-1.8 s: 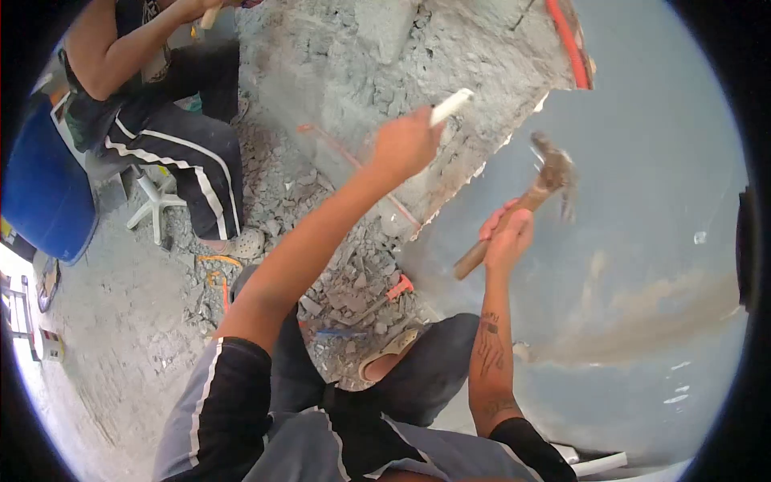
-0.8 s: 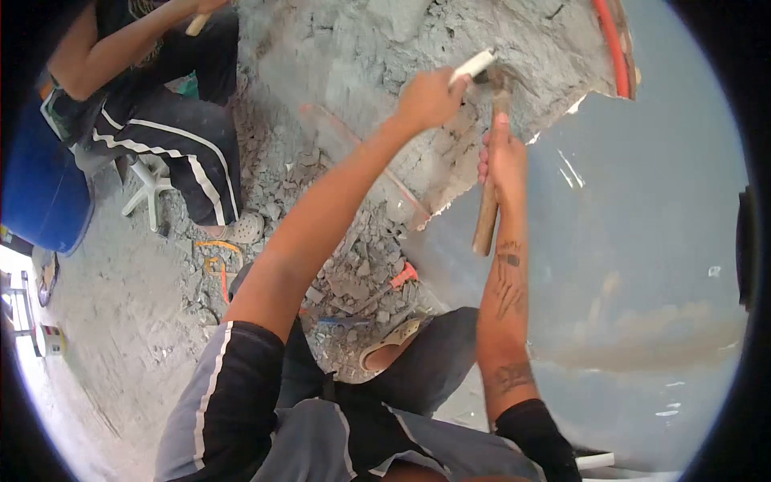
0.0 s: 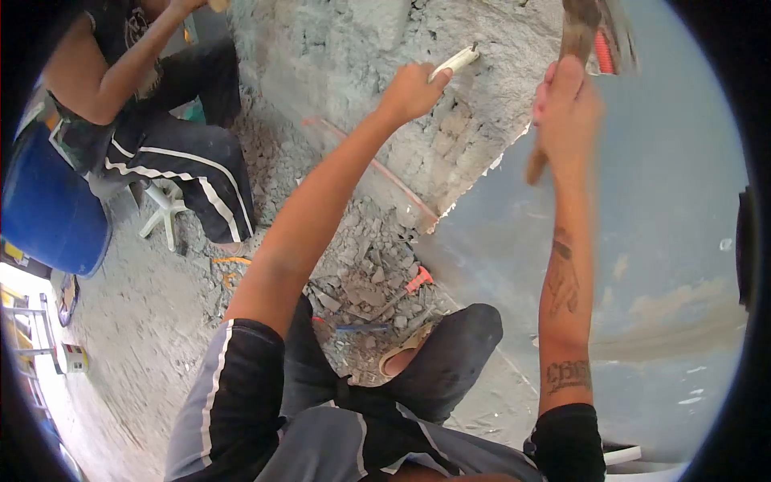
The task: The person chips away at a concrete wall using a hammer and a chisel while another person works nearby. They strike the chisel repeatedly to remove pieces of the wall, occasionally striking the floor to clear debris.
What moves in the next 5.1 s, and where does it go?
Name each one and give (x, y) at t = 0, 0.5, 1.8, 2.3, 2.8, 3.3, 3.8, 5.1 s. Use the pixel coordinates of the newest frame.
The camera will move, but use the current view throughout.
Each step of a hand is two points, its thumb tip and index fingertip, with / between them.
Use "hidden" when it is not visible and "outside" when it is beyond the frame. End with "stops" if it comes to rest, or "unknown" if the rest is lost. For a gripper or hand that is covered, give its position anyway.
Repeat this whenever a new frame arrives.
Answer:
wooden-handled claw hammer: (566, 72) (547, 84) (588, 96) (531, 136) (581, 175) (514, 133) (547, 138) (569, 111)
white-handled chisel: (453, 64) (457, 58) (501, 42) (481, 59) (493, 63) (489, 66) (483, 65) (469, 27)
left hand: (450, 70)/(434, 76) (455, 64)/(432, 74) (493, 50)/(470, 53) (476, 64)/(452, 59) (487, 75)/(462, 66) (483, 79)/(459, 73) (480, 77)/(456, 71) (467, 34)/(446, 43)
right hand: (558, 53)/(535, 80) (546, 64)/(534, 95) (591, 74)/(570, 99) (540, 97)/(534, 120) (598, 183)/(548, 159) (544, 121)/(514, 136) (554, 118)/(511, 130) (598, 110)/(542, 117)

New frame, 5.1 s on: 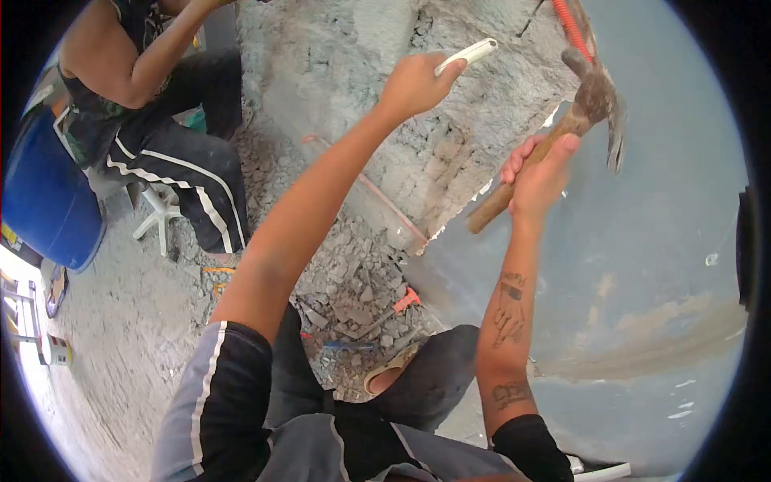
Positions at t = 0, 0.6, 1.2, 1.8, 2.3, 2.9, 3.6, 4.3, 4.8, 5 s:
wooden-handled claw hammer: (557, 140) (587, 104) (570, 109) (544, 110) (545, 113) (586, 98) (571, 175) (516, 185) (523, 164) (497, 151)
white-handled chisel: (467, 57) (475, 65) (484, 49) (479, 54) (479, 55) (479, 57) (490, 90) (488, 93) (483, 86) (481, 85)
left hand: (465, 64)/(445, 71) (471, 71)/(450, 74) (480, 55)/(453, 61) (477, 56)/(449, 63) (478, 58)/(448, 64) (477, 62)/(450, 69) (486, 105)/(464, 109) (484, 108)/(459, 109) (479, 104)/(456, 102) (477, 104)/(454, 100)
right hand: (583, 139)/(531, 145) (601, 74)/(564, 108) (569, 74)/(554, 113) (567, 66)/(549, 97) (541, 68)/(529, 115) (589, 51)/(564, 85) (588, 167)/(547, 188) (542, 172)/(496, 184) (545, 147)/(497, 156) (527, 129)/(485, 149)

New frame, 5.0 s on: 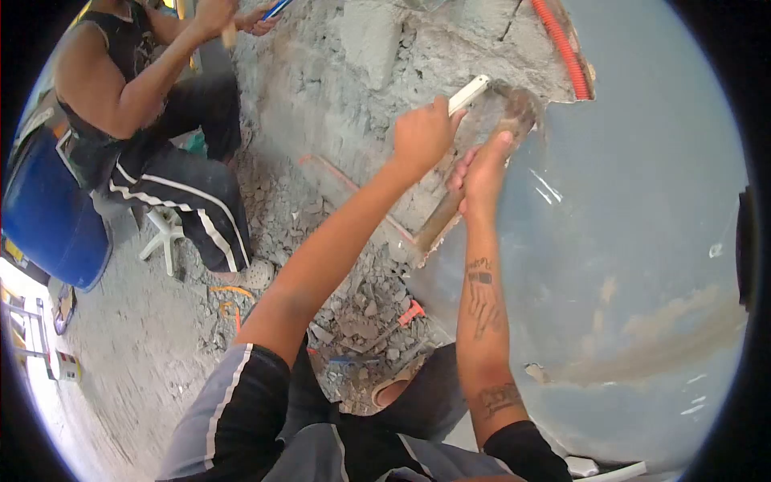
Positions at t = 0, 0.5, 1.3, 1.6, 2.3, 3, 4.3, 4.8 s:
wooden-handled claw hammer: (485, 160) (520, 168) (518, 45) (502, 55) (540, 138) (508, 146) (524, 67) (472, 221)
white-handled chisel: (466, 94) (438, 73) (441, 73) (436, 83) (459, 98) (462, 88) (452, 68) (400, 157)
left hand: (463, 114)/(440, 112) (439, 89)/(431, 101) (440, 81)/(427, 97) (434, 89)/(411, 98) (452, 118)/(433, 118) (458, 104)/(440, 109) (445, 74)/(431, 88) (392, 202)/(380, 195)
right hand: (514, 135)/(474, 158) (522, 160)/(510, 185) (480, 22)/(503, 29) (493, 56)/(519, 66) (529, 126)/(522, 136) (501, 119)/(512, 125) (513, 61)/(531, 79) (469, 185)/(460, 209)

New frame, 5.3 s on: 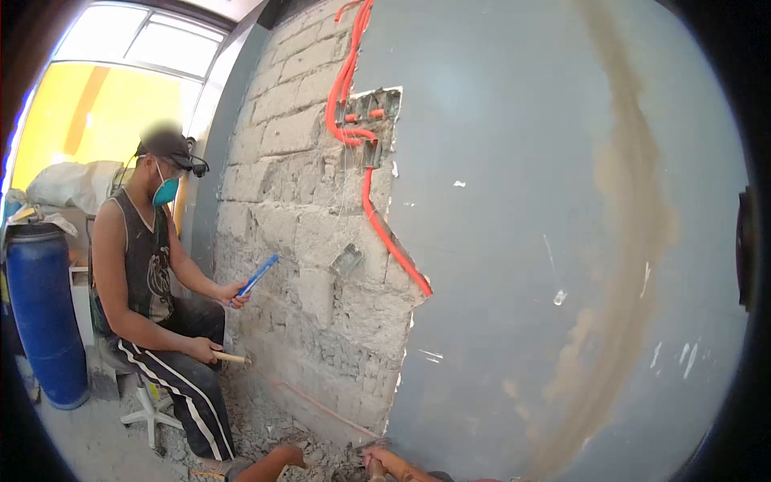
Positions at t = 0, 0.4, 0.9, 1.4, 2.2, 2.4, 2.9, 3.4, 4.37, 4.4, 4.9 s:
wooden-handled claw hammer: (373, 464) (380, 466) (386, 463) (441, 429) (466, 336) (467, 314) (449, 266) (446, 276) (429, 267) (430, 268) (445, 269)
white-handled chisel: (323, 417) (311, 452) (317, 446) (338, 430) (405, 280) (403, 271) (406, 269) (407, 269) (404, 258) stops
left hand: (306, 467)/(292, 462) (309, 459)/(297, 450) (317, 452)/(306, 452) (333, 437)/(327, 435) (405, 292)/(396, 299) (404, 280)/(395, 289) (407, 279)/(400, 287) (408, 281)/(400, 289) (405, 264)/(399, 275) stops
right hand: (360, 449)/(363, 459) (371, 439)/(367, 451) (386, 449)/(378, 455) (457, 418)/(437, 417) (469, 336)/(457, 346) (469, 309)/(460, 323) (440, 267)/(448, 277) (435, 273)/(448, 282) (420, 265)/(437, 274) (418, 263)/(434, 273) (431, 261)/(451, 274)

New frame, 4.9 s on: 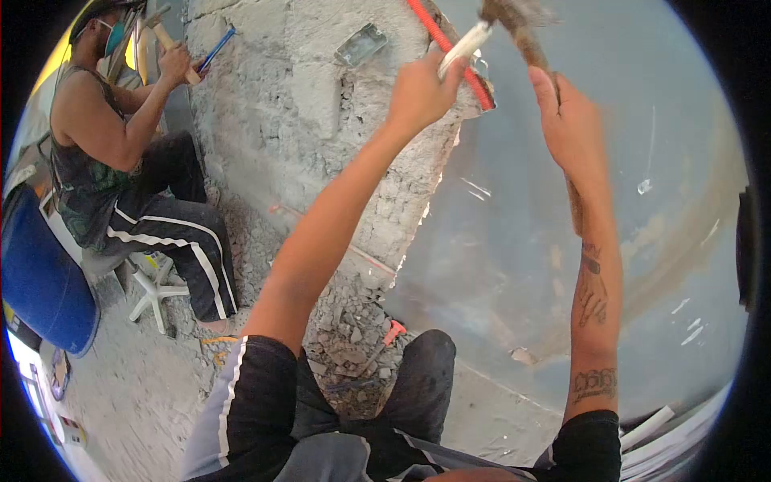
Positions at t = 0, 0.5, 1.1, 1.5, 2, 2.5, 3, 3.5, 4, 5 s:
wooden-handled claw hammer: (548, 87) (593, 80) (597, 87) (586, 81) (531, 76) (550, 74) (589, 51) (557, 44) (543, 65) (528, 80)
white-handled chisel: (465, 47) (462, 44) (463, 51) (450, 45) (458, 38) stops
left hand: (464, 61)/(447, 70) (467, 52)/(445, 62) (463, 65)/(444, 72) (450, 57)/(434, 72) (465, 47)/(446, 53) (459, 48)/(442, 55) stops
right hand: (534, 68)/(550, 97) (587, 64)/(576, 89) (581, 85)/(563, 93) (582, 68)/(568, 89) (512, 55)/(531, 77) (541, 27)/(539, 57) (592, 14)/(564, 35) (535, 25)/(540, 58) (525, 33)/(533, 68) (507, 31)/(530, 70)

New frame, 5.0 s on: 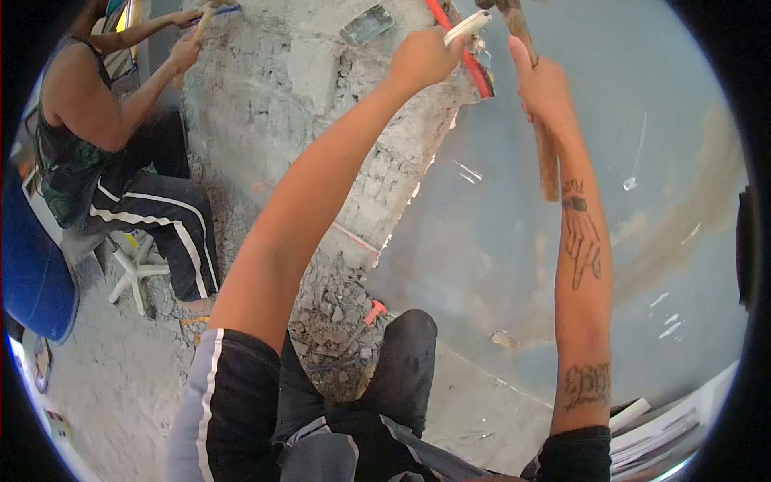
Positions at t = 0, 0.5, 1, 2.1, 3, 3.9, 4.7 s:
wooden-handled claw hammer: (534, 75) (548, 75) (640, 136) (389, 308) (392, 305) (404, 315) hidden
white-handled chisel: (467, 28) (467, 26) (449, 67) (284, 275) (290, 284) (293, 286) hidden
left hand: (470, 38)/(446, 40) (467, 36)/(444, 40) (445, 70)/(410, 68) (280, 286)/(268, 280) (280, 297)/(273, 287) (291, 298)/(280, 300) (266, 310)/(261, 302)
right hand: (522, 28)/(535, 66) (525, 28)/(535, 70) (644, 127)/(613, 152) (378, 306)/(391, 317) (380, 302)/(394, 318) (393, 308)/(395, 324) (306, 311)/(313, 320)

